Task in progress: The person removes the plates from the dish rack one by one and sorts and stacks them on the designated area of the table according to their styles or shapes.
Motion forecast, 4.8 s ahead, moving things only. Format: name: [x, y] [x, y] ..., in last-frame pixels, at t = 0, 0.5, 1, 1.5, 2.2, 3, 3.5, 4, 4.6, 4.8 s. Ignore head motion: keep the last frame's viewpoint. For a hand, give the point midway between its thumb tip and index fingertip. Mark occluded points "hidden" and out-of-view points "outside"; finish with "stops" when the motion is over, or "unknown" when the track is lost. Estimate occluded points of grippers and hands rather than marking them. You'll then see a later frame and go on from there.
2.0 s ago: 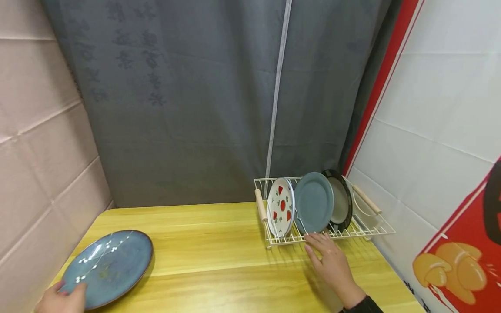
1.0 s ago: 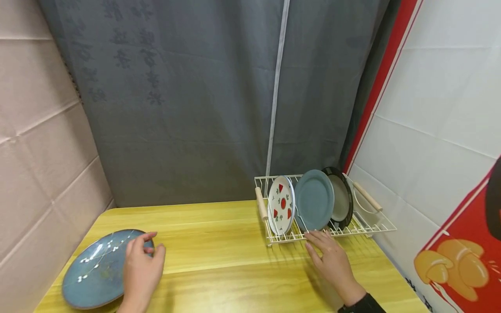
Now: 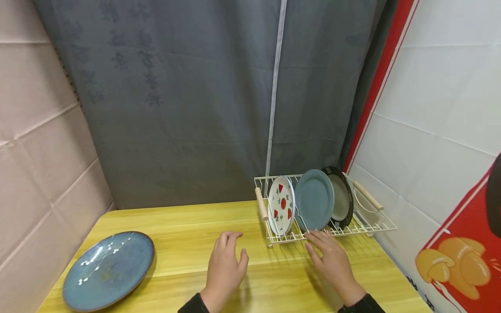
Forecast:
left hand: [245, 244] [277, 247] stops
right hand: [309, 243] [309, 243] [308, 243] [308, 244] [315, 238] [353, 193] [354, 188] [352, 188] [354, 192] [354, 193]

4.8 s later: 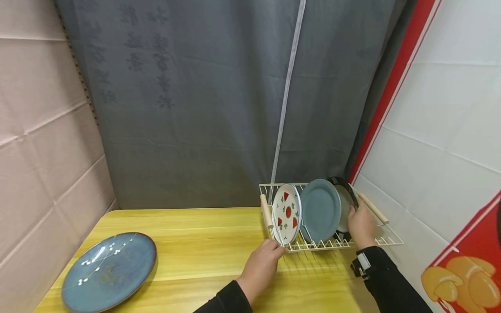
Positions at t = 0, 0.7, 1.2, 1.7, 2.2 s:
cream plate with dark striped rim: [344, 207] [357, 198] [377, 180] [376, 176] [356, 187]
right hand: [361, 204] [384, 195] [410, 184] [415, 181] [396, 190]

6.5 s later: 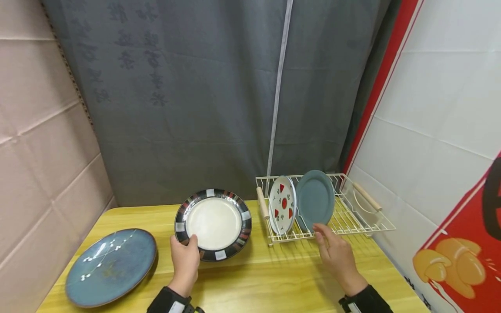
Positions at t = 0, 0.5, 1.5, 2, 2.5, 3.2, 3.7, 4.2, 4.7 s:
cream plate with dark striped rim: [214, 224] [211, 238] [208, 245] stops
left hand: [188, 234] [186, 249] [183, 258] [182, 265] unknown

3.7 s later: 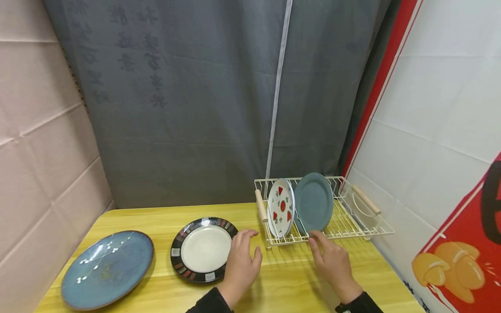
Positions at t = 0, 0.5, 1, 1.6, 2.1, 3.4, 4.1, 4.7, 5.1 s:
plain gray-blue plate: [314, 203] [314, 203] [314, 203] [314, 203] [314, 203] [314, 203] [325, 192] [338, 182] [344, 184]
left hand: [260, 241] [285, 248] [287, 251] [284, 252] stops
right hand: [314, 239] [314, 239] [313, 239] [336, 200] [335, 193] [334, 198] [348, 189] [367, 184] [376, 187]

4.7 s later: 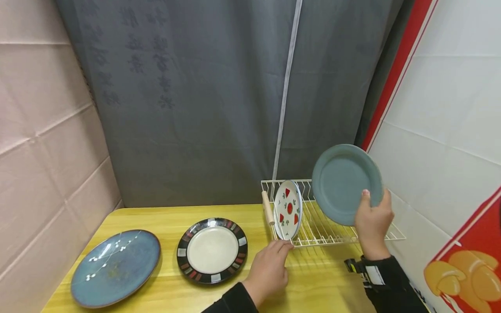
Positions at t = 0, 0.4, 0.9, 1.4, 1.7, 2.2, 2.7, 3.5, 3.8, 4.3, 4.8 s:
plain gray-blue plate: [347, 185] [353, 187] [343, 203] [324, 217] [312, 224] [302, 226] [292, 223] [249, 218] [233, 221] [219, 234] [211, 242]
left hand: [289, 258] [289, 258] [291, 255] [278, 222] [277, 222] [273, 226] [262, 224] [221, 225] [207, 231] [195, 244] [186, 252]
right hand: [378, 188] [388, 191] [381, 208] [359, 221] [347, 225] [336, 226] [340, 236] [335, 237] [330, 239] [324, 240] [319, 246]

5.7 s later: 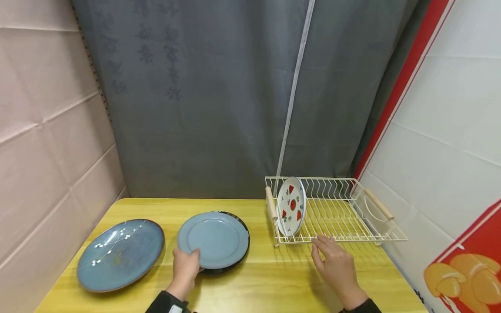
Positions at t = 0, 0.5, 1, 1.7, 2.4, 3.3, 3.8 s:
left hand: [188, 250] [185, 258] [182, 252] [229, 238] [269, 244] [290, 253] [289, 256]
right hand: [317, 246] [317, 246] [317, 246] [317, 245] [317, 246] [318, 246] [315, 220]

